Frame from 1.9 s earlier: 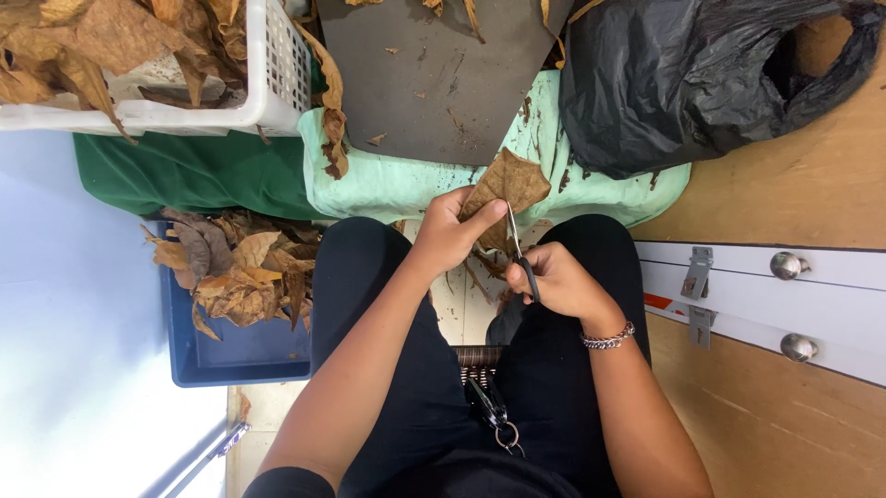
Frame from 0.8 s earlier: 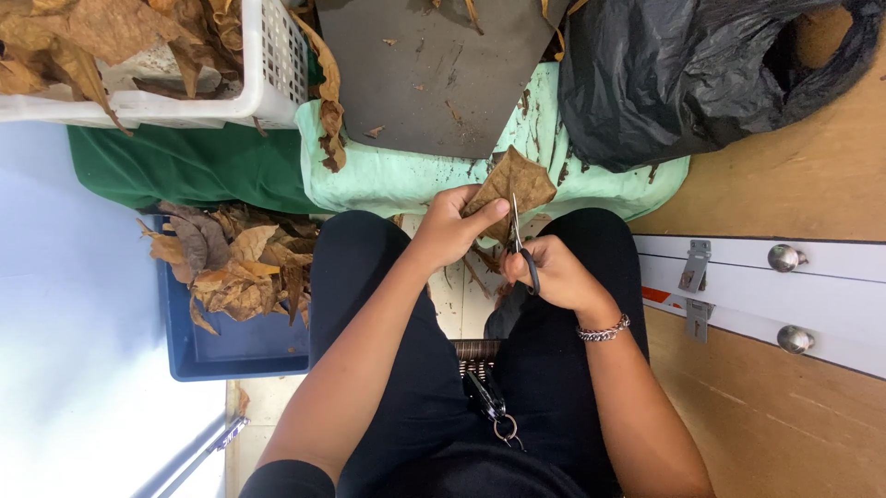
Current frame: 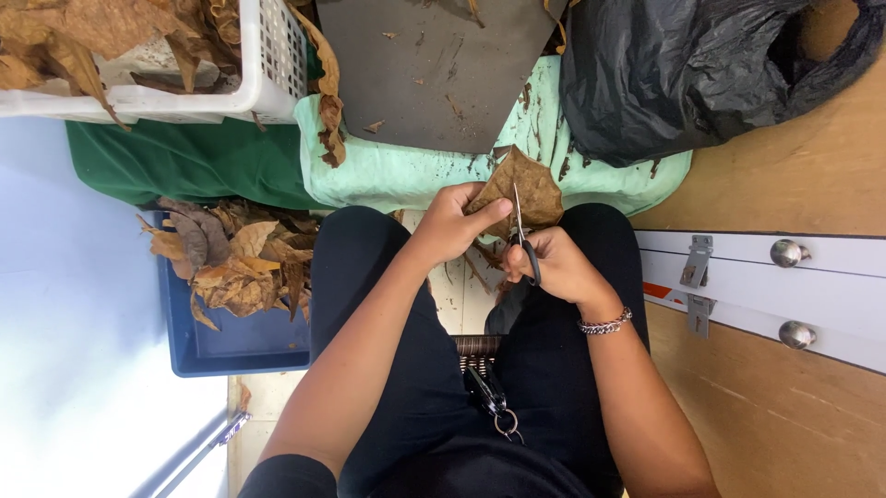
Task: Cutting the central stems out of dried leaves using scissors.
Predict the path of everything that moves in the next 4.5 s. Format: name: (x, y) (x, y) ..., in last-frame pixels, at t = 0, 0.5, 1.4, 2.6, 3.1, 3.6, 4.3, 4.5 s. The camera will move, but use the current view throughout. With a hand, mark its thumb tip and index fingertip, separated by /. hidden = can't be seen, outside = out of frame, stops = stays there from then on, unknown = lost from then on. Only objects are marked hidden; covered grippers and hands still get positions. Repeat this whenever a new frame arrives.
dried brown leaf with stem: (519, 192) (519, 193) (517, 205) (515, 216) stops
left hand: (506, 202)/(507, 212) (509, 202)/(512, 207) (496, 197)/(500, 198) (500, 187)/(503, 191) (503, 186)/(508, 196) (502, 189)/(508, 198) stops

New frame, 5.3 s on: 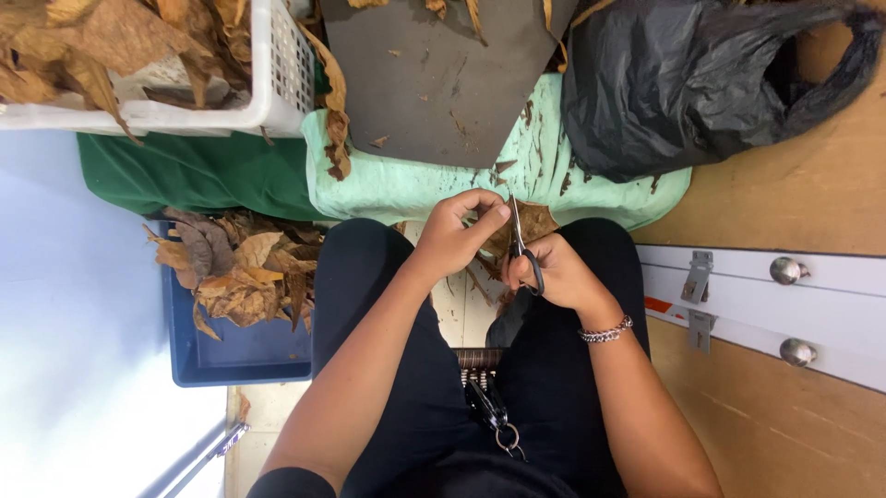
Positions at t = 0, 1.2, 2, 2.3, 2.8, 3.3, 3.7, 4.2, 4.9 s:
black-handled scissors: (521, 248) (531, 167) (552, 176) (547, 177) (574, 165) (494, 233) (491, 231) (503, 224) (504, 224)
dried brown leaf with stem: (521, 228) (430, 148) (476, 112) (463, 97) (503, 110) (455, 95) (434, 96) (450, 100) (449, 101)
left hand: (506, 205)/(507, 214) (401, 100)/(401, 101) (485, 153)/(478, 150) (474, 164)/(477, 167) (514, 187)/(511, 185) (475, 159)/(468, 160) (469, 154)/(463, 155) (496, 169)/(490, 170) (495, 170)/(485, 171)
right hand: (501, 255)/(506, 287) (469, 186)/(477, 172) (490, 184)/(505, 196) (490, 180)/(506, 181) (516, 158)/(528, 163) (464, 254)/(482, 261) (464, 249)/(483, 266) (476, 233)/(494, 259) (481, 231)/(501, 266)

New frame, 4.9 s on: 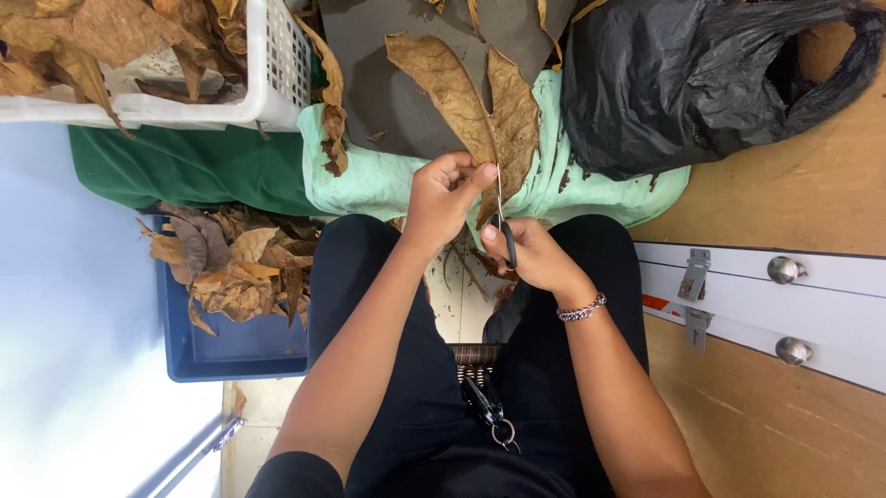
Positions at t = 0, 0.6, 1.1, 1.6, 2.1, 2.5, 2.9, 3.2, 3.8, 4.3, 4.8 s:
black-handled scissors: (503, 221) (508, 219) (508, 225) (508, 224) (510, 221) (513, 219) (519, 214) (514, 222) (516, 216) (518, 217) (522, 212)
dried brown leaf with stem: (448, 97) (452, 103) (456, 105) (458, 108) (471, 108) (485, 106) (496, 104) (485, 111) (497, 108) (500, 119) (511, 112)
left hand: (494, 167)/(485, 168) (500, 180)/(490, 189) (488, 177)/(490, 188) (488, 180)/(486, 196) (490, 183)/(485, 205) (497, 187)/(486, 212) (507, 195)/(497, 212) (501, 177)/(495, 190) (505, 184)/(498, 203) (501, 187)/(487, 208) (509, 194)/(502, 210)
right hand: (479, 228)/(500, 263) (488, 231)/(513, 261) (489, 233)/(513, 266) (492, 233)/(511, 266) (497, 228)/(512, 265) (498, 228)/(517, 264) (504, 226)/(519, 262) (501, 231)/(520, 265) (500, 223)/(516, 264) (510, 213)/(509, 264) (513, 218)/(507, 258)

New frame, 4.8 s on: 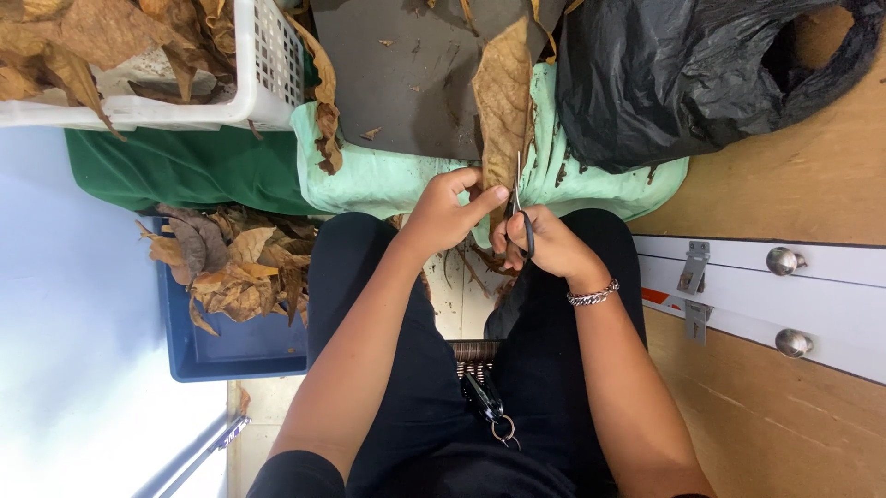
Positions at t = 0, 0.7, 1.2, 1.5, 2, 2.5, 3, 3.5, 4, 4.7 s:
black-handled scissors: (518, 206) (511, 211) (510, 213) (513, 210) (515, 209) (507, 221) (504, 222) (506, 222) (509, 217) (512, 216)
dried brown leaf with stem: (504, 105) (483, 121) (490, 113) (494, 114) (498, 118) (487, 132) (477, 139) (483, 140) (490, 140) (496, 144)
left hand: (503, 188)/(497, 205) (501, 169)/(491, 180) (496, 173)/(492, 188) (503, 172)/(495, 196) (504, 176)/(486, 205) (484, 163)/(477, 172) (477, 160)/(454, 196) (481, 163)/(453, 198) (483, 171)/(474, 196) (498, 178)/(493, 196)
right hand: (508, 213)/(503, 253) (493, 227)/(511, 256) (492, 222)/(508, 260) (500, 218)/(510, 258) (508, 215)/(508, 257) (490, 232)/(511, 266) (492, 228)/(509, 268) (494, 229)/(506, 270) (493, 228)/(510, 264) (504, 220)/(510, 263)

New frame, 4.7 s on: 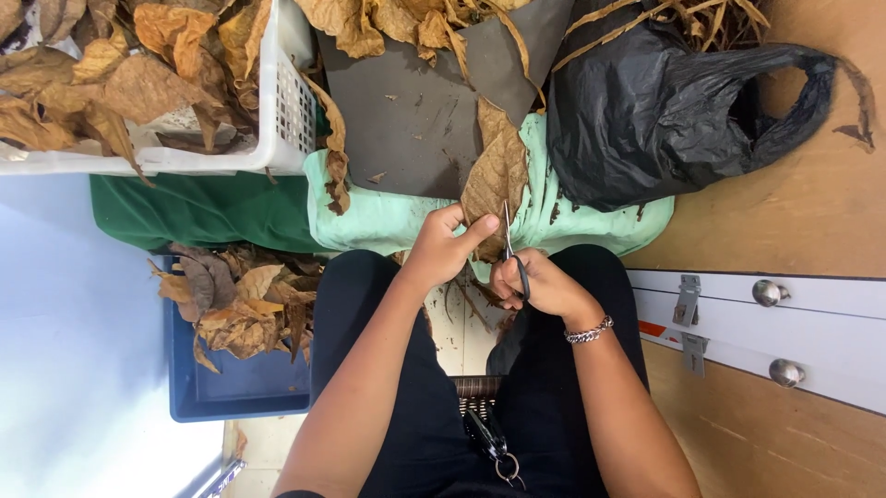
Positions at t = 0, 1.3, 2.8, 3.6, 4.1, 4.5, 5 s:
dried brown leaf with stem: (493, 188) (490, 202) (489, 220) (492, 225) (494, 230) (489, 236) (485, 244)
left hand: (496, 219)/(491, 235) (488, 222)/(491, 223) (490, 219)/(496, 221) (498, 224)/(505, 220) (505, 231)/(500, 251) (493, 209)/(494, 206) (489, 211)/(492, 218)
right hand: (501, 257)/(509, 298) (497, 259)/(510, 298) (499, 257)/(509, 298) (502, 255)/(509, 300) (504, 248)/(511, 293) (492, 262)/(513, 299) (487, 271)/(517, 306)

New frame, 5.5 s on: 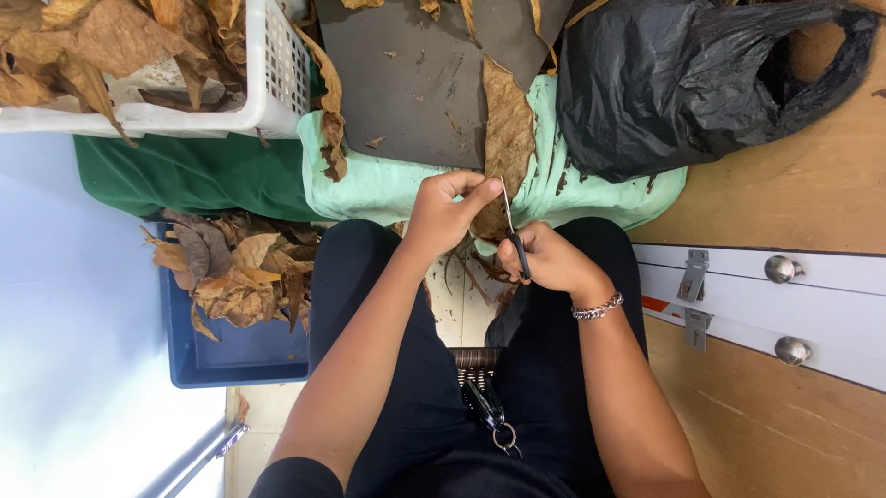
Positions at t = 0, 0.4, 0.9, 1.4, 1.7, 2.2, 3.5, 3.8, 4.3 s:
black-handled scissors: (512, 231) (514, 231) (512, 232) (513, 227) (513, 225) (515, 224) (563, 205) (561, 205) (573, 223)
dried brown leaf with stem: (490, 214) (490, 216) (490, 218) (490, 220) (489, 220) (491, 221) (504, 167) (506, 161) (554, 161)
dried brown leaf half: (508, 127) (508, 127) (508, 127) (508, 127) (508, 127) (508, 127) (516, 135) (518, 134) (568, 151)
left hand: (499, 179)/(500, 190) (494, 177)/(499, 187) (495, 181)/(500, 192) (501, 184)/(504, 196) (501, 183)/(504, 196) (503, 185)/(507, 198) (515, 97)/(486, 75) (520, 75)/(506, 82) (583, 108)/(556, 104)
right hand: (491, 241)/(523, 280) (491, 241)/(523, 279) (490, 242)/(520, 280) (493, 235)/(514, 276) (496, 230)/(513, 275) (502, 230)/(515, 275) (551, 220)/(543, 259) (550, 222)/(542, 261) (509, 226)/(536, 188)

